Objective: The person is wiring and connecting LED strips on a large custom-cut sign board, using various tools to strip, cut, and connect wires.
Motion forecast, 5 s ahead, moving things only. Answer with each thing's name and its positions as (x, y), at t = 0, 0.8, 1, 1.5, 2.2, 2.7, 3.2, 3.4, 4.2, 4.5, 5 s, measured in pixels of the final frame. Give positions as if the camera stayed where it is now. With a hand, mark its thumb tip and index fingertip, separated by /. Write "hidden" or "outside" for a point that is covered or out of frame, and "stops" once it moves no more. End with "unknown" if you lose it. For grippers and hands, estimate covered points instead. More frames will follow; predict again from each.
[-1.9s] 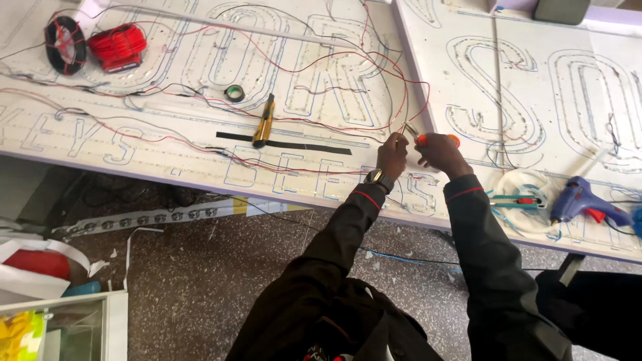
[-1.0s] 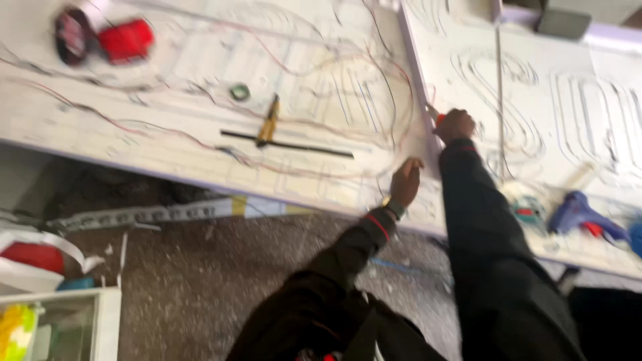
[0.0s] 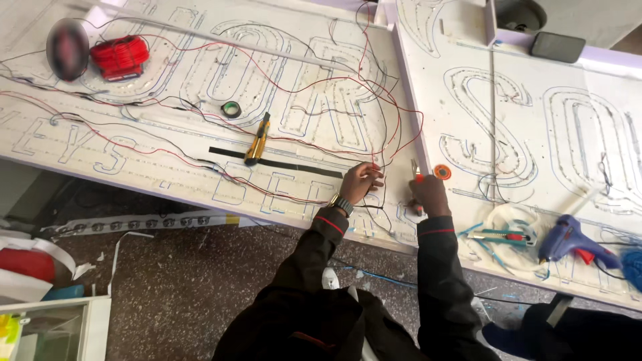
orange-handled pliers: (417, 182) (400, 186) stops
black tape roll with green core: (231, 109) (231, 109) (231, 109) (231, 109) (250, 117) (264, 123) (238, 129) (231, 118) (214, 124) (202, 149) (237, 177)
thin red and black sign wires: (379, 167) (363, 162) (356, 158) (361, 157) (366, 155) stops
left hand: (374, 174)/(379, 169) (357, 163)/(362, 172) (355, 165)/(362, 160) (361, 169)/(368, 173) (248, 109)/(238, 104) (281, 142)/(283, 136) (266, 166)/(268, 151) (265, 177)/(273, 171) (232, 123)/(240, 123) (213, 61)/(217, 66) (159, 34)/(155, 40)
right hand: (409, 186)/(419, 190) (363, 174)/(367, 171) (354, 160)/(354, 155) (362, 154)/(359, 157) (367, 184)/(401, 161) (297, 180)/(307, 159) (283, 160)/(279, 150) (267, 149)/(276, 146) (253, 163)/(262, 158) (242, 191)/(248, 185) (263, 214)/(268, 205)

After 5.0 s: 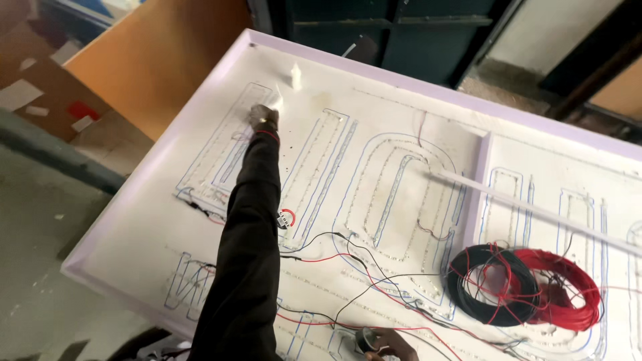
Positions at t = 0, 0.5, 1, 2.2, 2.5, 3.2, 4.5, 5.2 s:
black tape roll with green core: (367, 340) (370, 339) (375, 339) (347, 246) (357, 247) (401, 203) (431, 220) (431, 220)
white glue bottle with long nozzle: (275, 101) (207, 93) (329, 191) (349, 230) (361, 219) (376, 183) (376, 193) (376, 193)
small white glue bottle: (296, 76) (219, 102) (312, 189) (332, 226) (346, 219) (378, 189) (391, 196) (391, 196)
left hand: (268, 110)/(261, 112) (230, 100)/(198, 92) (313, 201)/(309, 182) (337, 237)/(332, 227) (347, 224)/(337, 209) (380, 199)/(376, 184) (526, 324)/(527, 309) (540, 350)/(549, 329)
right hand: (367, 357)/(373, 344) (357, 352)/(361, 344) (372, 349)/(380, 344) (332, 253)/(344, 253) (341, 261)/(349, 253) (389, 211)/(395, 205) (591, 360)/outside (565, 354)/(562, 349)

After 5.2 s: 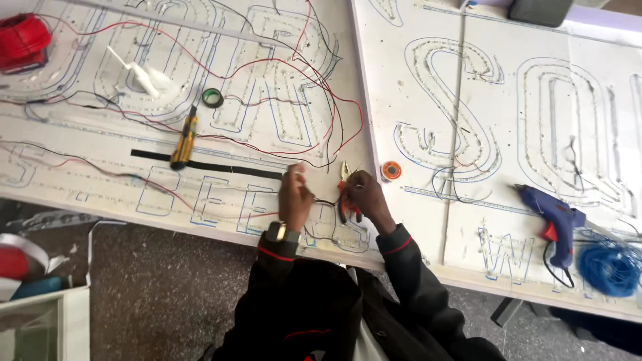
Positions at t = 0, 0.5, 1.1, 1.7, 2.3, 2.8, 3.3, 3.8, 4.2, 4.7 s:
thin red and black sign wires: (326, 165) (332, 156) (342, 152) (336, 152) (335, 163) (337, 152) (333, 96) (355, 122) (348, 119) (352, 153)
long red wire lead: (221, 77) (221, 77) (221, 77) (221, 77) (221, 77) (282, 58) (302, 69) (159, 34) (269, 43) (269, 43)
left hand: (304, 184)/(306, 163) (279, 171)/(273, 177) (342, 163)/(340, 158) (334, 166)/(337, 160) (316, 89)/(319, 96) (282, 50)/(287, 52) (313, 74)/(315, 76) (144, 3)/(143, 17) (115, 36)/(70, 30) (345, 171)/(349, 168)
right hand: (348, 186)/(351, 183) (354, 171)/(355, 172) (359, 168)/(359, 162) (352, 168)/(355, 162) (339, 161)/(337, 160) (342, 161)/(344, 158) (340, 88)/(331, 93) (373, 100)/(367, 101) (362, 106)/(357, 107) (369, 122)/(366, 119)

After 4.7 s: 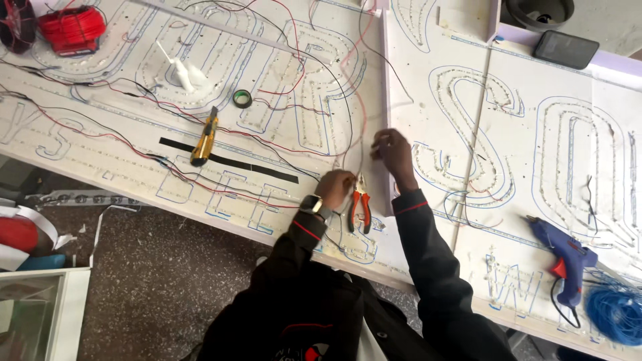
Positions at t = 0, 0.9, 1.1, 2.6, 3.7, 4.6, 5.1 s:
thin red and black sign wires: (359, 168) (348, 168) (348, 169) (346, 171) stops
right hand: (381, 139)/(379, 137) (355, 171)/(354, 169) (359, 172)/(357, 173) (348, 174)/(347, 166) (358, 182)/(362, 187) (354, 177)/(352, 172) (346, 174)/(353, 176)

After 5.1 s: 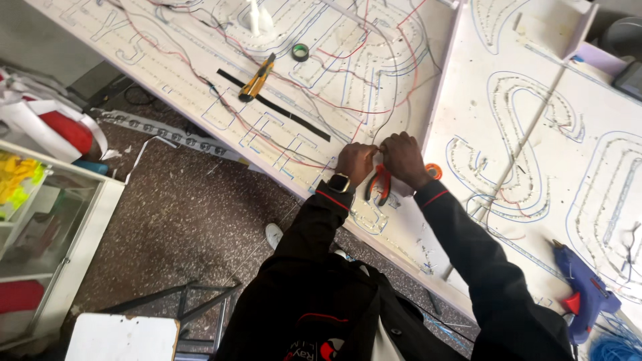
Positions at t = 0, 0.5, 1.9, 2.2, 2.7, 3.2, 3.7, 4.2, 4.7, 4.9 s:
orange-handled pliers: (379, 180) (379, 180) (379, 180) (381, 172) (406, 173) (393, 161) (408, 164) (403, 149) (398, 154) (404, 159)
left hand: (374, 154)/(378, 153) (374, 154)/(378, 151) (374, 156)/(378, 155) (371, 148)/(372, 147) (370, 149)/(374, 152) (373, 154)/(375, 150) (379, 158)/(385, 158) (369, 140)/(373, 148) (370, 147)/(374, 146) (374, 152)/(380, 149)
right hand: (379, 146)/(386, 151) (385, 154)/(387, 154) (384, 151)/(386, 159) (366, 182)/(387, 185) (408, 177)/(402, 181) (396, 178)/(403, 179) (416, 162)/(421, 169) (405, 165)/(411, 163) (398, 166)/(406, 170) (416, 156)/(412, 167)

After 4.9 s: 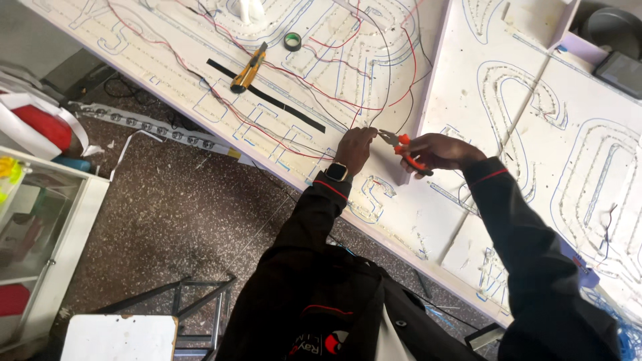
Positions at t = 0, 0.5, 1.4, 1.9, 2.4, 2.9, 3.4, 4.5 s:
orange-handled pliers: (402, 146) (404, 133) (397, 144) (402, 144) (396, 129) (387, 139) (391, 148) (389, 164)
thin red and black sign wires: (377, 131) (373, 126) (373, 130) (374, 127) (369, 126) (370, 122) (374, 125) (381, 144)
left hand: (371, 140)/(377, 137) (368, 127)/(372, 138) (371, 137)/(373, 139) (371, 133)/(375, 135) (366, 130)/(371, 139) (367, 132)/(370, 130) (369, 132)/(374, 135) (383, 147)/(379, 134)
right hand: (413, 143)/(409, 155) (406, 150)/(405, 138) (402, 159)/(410, 156) (406, 162)/(412, 161) (395, 142)/(395, 133) (384, 154)/(394, 151) (389, 159)/(391, 162) (384, 169)/(385, 178)

